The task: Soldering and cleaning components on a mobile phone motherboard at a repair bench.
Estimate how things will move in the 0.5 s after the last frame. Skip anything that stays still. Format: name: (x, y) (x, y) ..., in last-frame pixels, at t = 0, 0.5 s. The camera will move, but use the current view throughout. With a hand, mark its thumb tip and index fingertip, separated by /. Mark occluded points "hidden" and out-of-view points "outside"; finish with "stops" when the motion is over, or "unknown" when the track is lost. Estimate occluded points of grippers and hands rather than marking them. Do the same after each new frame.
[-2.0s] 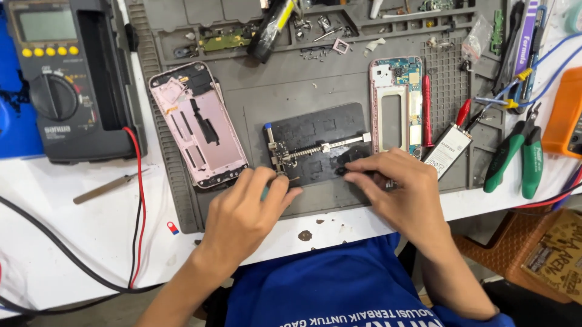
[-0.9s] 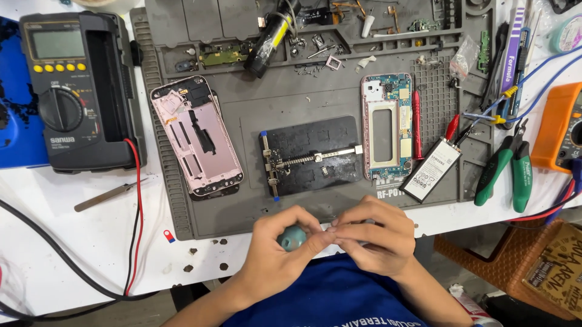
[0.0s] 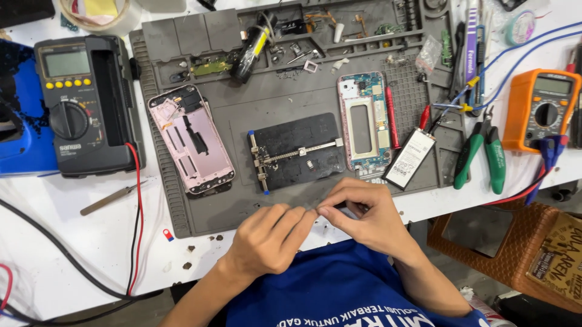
left hand: (309, 215)/(309, 214) (321, 225)/(318, 217)
right hand: (319, 210)/(317, 212) (330, 204)/(329, 210)

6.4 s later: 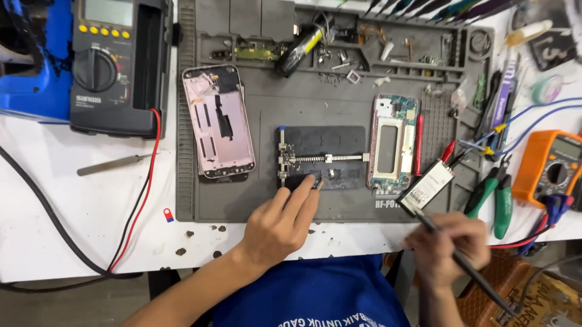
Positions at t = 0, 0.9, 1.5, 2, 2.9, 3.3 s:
black soldering iron: (452, 252) (386, 213) (386, 212) (387, 213) (383, 209) (390, 209)
teal spool of copper desoldering wick: (316, 186) (322, 177) (328, 174) (329, 174) (326, 173) (332, 171)
left hand: (312, 191)/(313, 193) (322, 182)/(317, 188) (328, 179)/(321, 184) (330, 180)/(322, 183) (326, 179)/(320, 181) (332, 180)/(326, 178)
right hand: (441, 236)/(448, 232) (362, 199)/(364, 197) (361, 197)/(361, 196) (362, 197)/(360, 196) (355, 194)/(355, 194) (360, 194)/(357, 190)

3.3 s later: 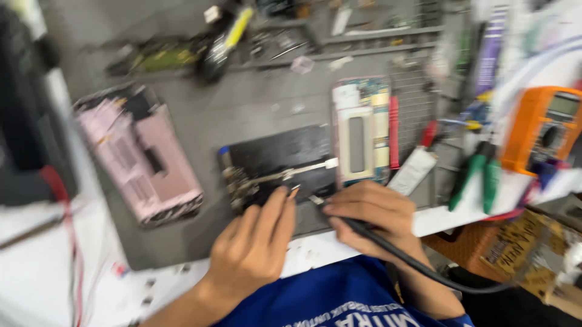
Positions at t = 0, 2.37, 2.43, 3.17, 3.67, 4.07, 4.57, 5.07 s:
black soldering iron: (364, 231) (389, 245) (390, 242) (394, 242) (366, 229) (361, 225) (354, 219) (355, 220)
teal spool of copper desoldering wick: (292, 194) (236, 185) (237, 186) (253, 191) (277, 198) (275, 197) (280, 189) (280, 186)
left hand: (292, 207)/(287, 203) (238, 195)/(234, 188) unknown
right hand: (328, 218)/(325, 211) (360, 234)/(356, 225) (359, 229)/(356, 223) (365, 227)/(359, 219) (335, 220)/(334, 208) (332, 210)/(334, 204) stops

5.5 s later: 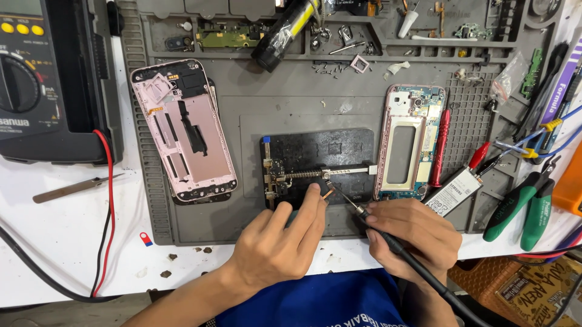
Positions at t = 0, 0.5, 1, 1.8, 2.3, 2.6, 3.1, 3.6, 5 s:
right hand: (368, 225)/(369, 221) (361, 223)/(361, 220) (360, 220)/(360, 218) (361, 217)/(361, 217) (358, 224)/(358, 220) (360, 226)/(360, 222) (369, 225)/(373, 220) (364, 224)/(367, 217) (380, 226)/(383, 218)

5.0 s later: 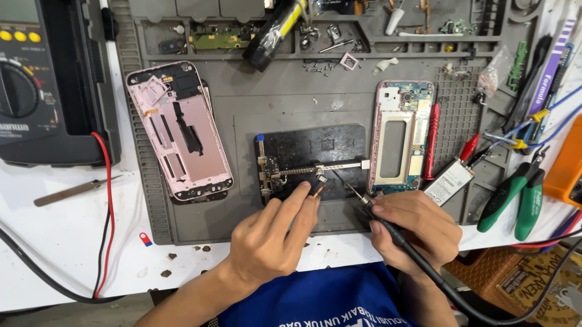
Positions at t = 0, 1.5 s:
black soldering iron: (397, 237) (451, 194)
teal spool of copper desoldering wick: (316, 194) (293, 252)
left hand: (314, 198)/(306, 205) (319, 234)/(308, 243)
right hand: (374, 220)/(377, 212) (428, 169)/(436, 167)

